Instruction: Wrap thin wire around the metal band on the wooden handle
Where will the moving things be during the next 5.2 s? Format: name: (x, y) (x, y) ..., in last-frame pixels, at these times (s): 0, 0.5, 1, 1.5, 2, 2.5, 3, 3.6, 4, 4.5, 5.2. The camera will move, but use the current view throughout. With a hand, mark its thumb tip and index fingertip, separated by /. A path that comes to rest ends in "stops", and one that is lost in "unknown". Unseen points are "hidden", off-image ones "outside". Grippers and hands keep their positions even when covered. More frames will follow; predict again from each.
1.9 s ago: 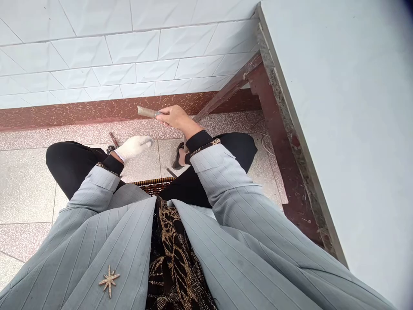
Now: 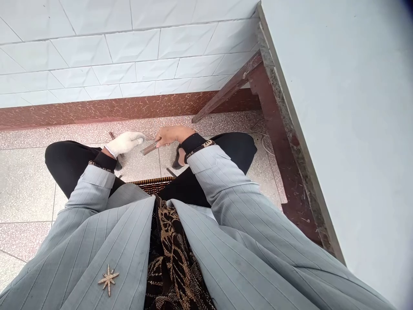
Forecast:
bent wooden handle with metal band: (163, 141) (161, 119) (157, 120) (150, 135) (158, 116) (155, 131) (155, 118) (160, 120) (154, 139) (157, 114) (155, 141)
left hand: (142, 141)/(144, 144) (140, 136)/(141, 141) (142, 144)/(141, 147) (126, 129)/(128, 132) (136, 139)/(136, 143) (131, 131)/(132, 134) (136, 130)/(137, 135) (140, 137)/(139, 142) (134, 132)/(135, 137) (139, 135)/(139, 140) (137, 137)/(136, 141)
right hand: (157, 147)/(158, 148) (147, 115)/(150, 119) (147, 122)/(149, 121) (146, 142)/(140, 141) (148, 115)/(146, 117) (149, 137)/(149, 138) (147, 122)/(142, 123) (153, 124)/(153, 124) (151, 146)/(144, 147) (147, 110)/(145, 109) (150, 149)/(146, 150)

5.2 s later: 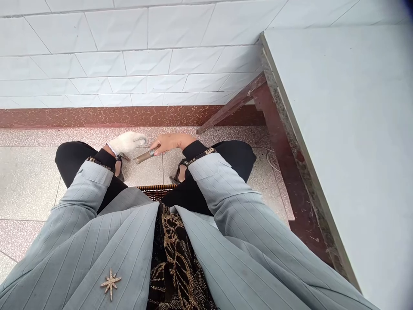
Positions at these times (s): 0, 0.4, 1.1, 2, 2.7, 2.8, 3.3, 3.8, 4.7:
bent wooden handle with metal band: (161, 147) (164, 126) (163, 142) (166, 130) (164, 131) (165, 125) (164, 135) (158, 146) (164, 138)
left hand: (145, 142)/(143, 146) (146, 139)/(144, 144) (146, 144)/(144, 149) (150, 148)/(147, 152) (145, 136)/(142, 140) (144, 136)/(144, 141) (150, 150)/(147, 153) (142, 139)/(141, 143) (148, 144)/(147, 148)
right hand: (156, 154)/(152, 155) (154, 122)/(155, 123) (157, 149)/(158, 149) (157, 132)/(159, 134) (153, 135)/(152, 136) (156, 119)/(157, 125) (157, 137)/(159, 138) (154, 151)/(154, 154) (160, 142)/(159, 142)

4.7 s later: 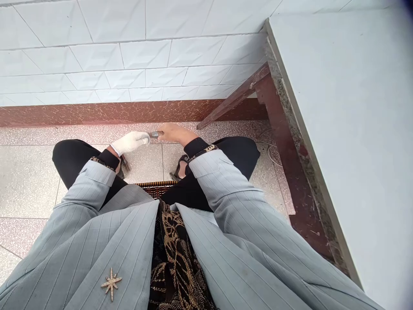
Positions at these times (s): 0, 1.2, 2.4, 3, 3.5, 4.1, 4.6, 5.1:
bent wooden handle with metal band: (163, 134) (164, 141) (165, 148) (168, 121) (163, 144) (174, 114) (162, 143) (176, 112)
thin wire: hidden (151, 141) (153, 144) (151, 143) (150, 143) (158, 123) (149, 140) (158, 117)
right hand: (159, 139)/(158, 138) (160, 148)/(159, 148) (162, 156)/(162, 156) (160, 124)/(161, 125) (159, 151)/(154, 151) (164, 110)/(166, 112) (159, 150)/(157, 150) (164, 110)/(165, 113)

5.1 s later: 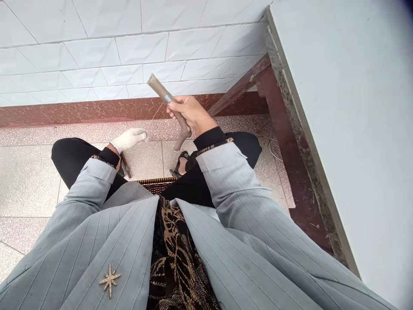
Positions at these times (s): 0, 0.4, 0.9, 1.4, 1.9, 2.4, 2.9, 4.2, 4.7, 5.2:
bent wooden handle with metal band: (174, 108) (167, 121) (159, 142) (168, 112) (163, 136) (169, 116) (167, 120) (165, 123) (161, 145) (170, 113)
thin wire: (156, 113) (154, 130) (143, 136) (156, 122) (154, 122) (152, 123) (155, 129) (154, 131) (150, 140) (158, 123)
left hand: (148, 136)/(146, 142) (151, 142)/(147, 148) (138, 126)/(138, 131) (155, 142)/(151, 147) (151, 142)/(148, 147) (147, 134)/(147, 140) (153, 143)/(150, 148) (154, 144)/(149, 148) (144, 135)/(143, 139) (156, 145)/(153, 149)
right hand: (162, 105)/(163, 109) (162, 125)/(161, 123) (156, 149)/(152, 150) (158, 112)/(160, 115) (159, 143)/(158, 142) (158, 117)/(159, 117) (162, 125)/(162, 124) (160, 127)/(159, 124) (159, 151)/(156, 152) (160, 112)/(162, 115)

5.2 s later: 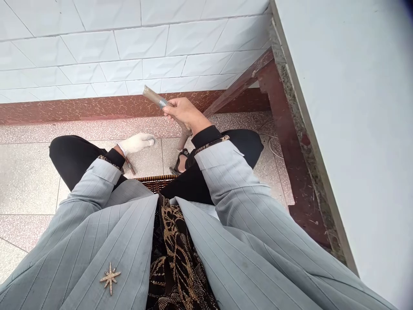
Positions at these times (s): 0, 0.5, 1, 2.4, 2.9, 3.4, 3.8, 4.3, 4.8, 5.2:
bent wooden handle with metal band: (170, 109) (162, 136) (164, 125) (165, 118) (163, 133) (168, 115) (172, 108) (161, 141) (170, 108) (163, 131)
thin wire: (157, 121) hidden hidden (149, 125) (151, 123) (152, 122) (156, 119) (146, 135) (156, 118) hidden
left hand: (156, 143)/(153, 147) (149, 137)/(148, 142) (144, 129)/(144, 134) (146, 134)/(145, 139) (149, 138)/(146, 144) (149, 131)/(146, 137) (150, 135)/(148, 141) (139, 127)/(138, 131) (152, 138)/(149, 143) (150, 140)/(147, 144)
right hand: (159, 109)/(162, 112) (159, 144)/(155, 142) (154, 131)/(154, 130) (154, 121)/(156, 123) (159, 139)/(162, 140) (156, 115)/(157, 117) (162, 107)/(165, 111) (157, 149)/(154, 150) (159, 106)/(160, 107) (161, 135)/(160, 135)

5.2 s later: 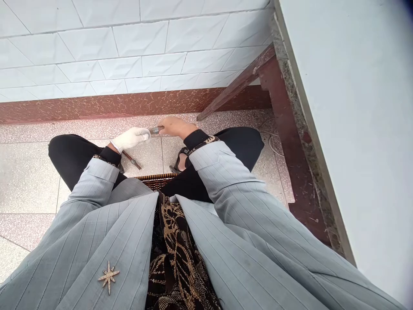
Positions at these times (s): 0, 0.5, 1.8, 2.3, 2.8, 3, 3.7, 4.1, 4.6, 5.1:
bent wooden handle with metal band: (163, 129) (165, 121) (167, 120) (166, 112) (163, 135) (163, 136) (167, 114) (162, 139) (173, 102) (163, 130)
thin wire: hidden hidden hidden (154, 123) (150, 133) (147, 133) (155, 123) (149, 134) (157, 110) hidden
right hand: (161, 133)/(160, 133) (155, 125)/(151, 124) (158, 127)/(155, 127) (159, 114)/(160, 115) (161, 141)/(158, 142) (160, 144)/(155, 144) (159, 116)/(160, 117) (159, 146)/(157, 147) (162, 96)/(163, 102) (159, 134)/(158, 134)

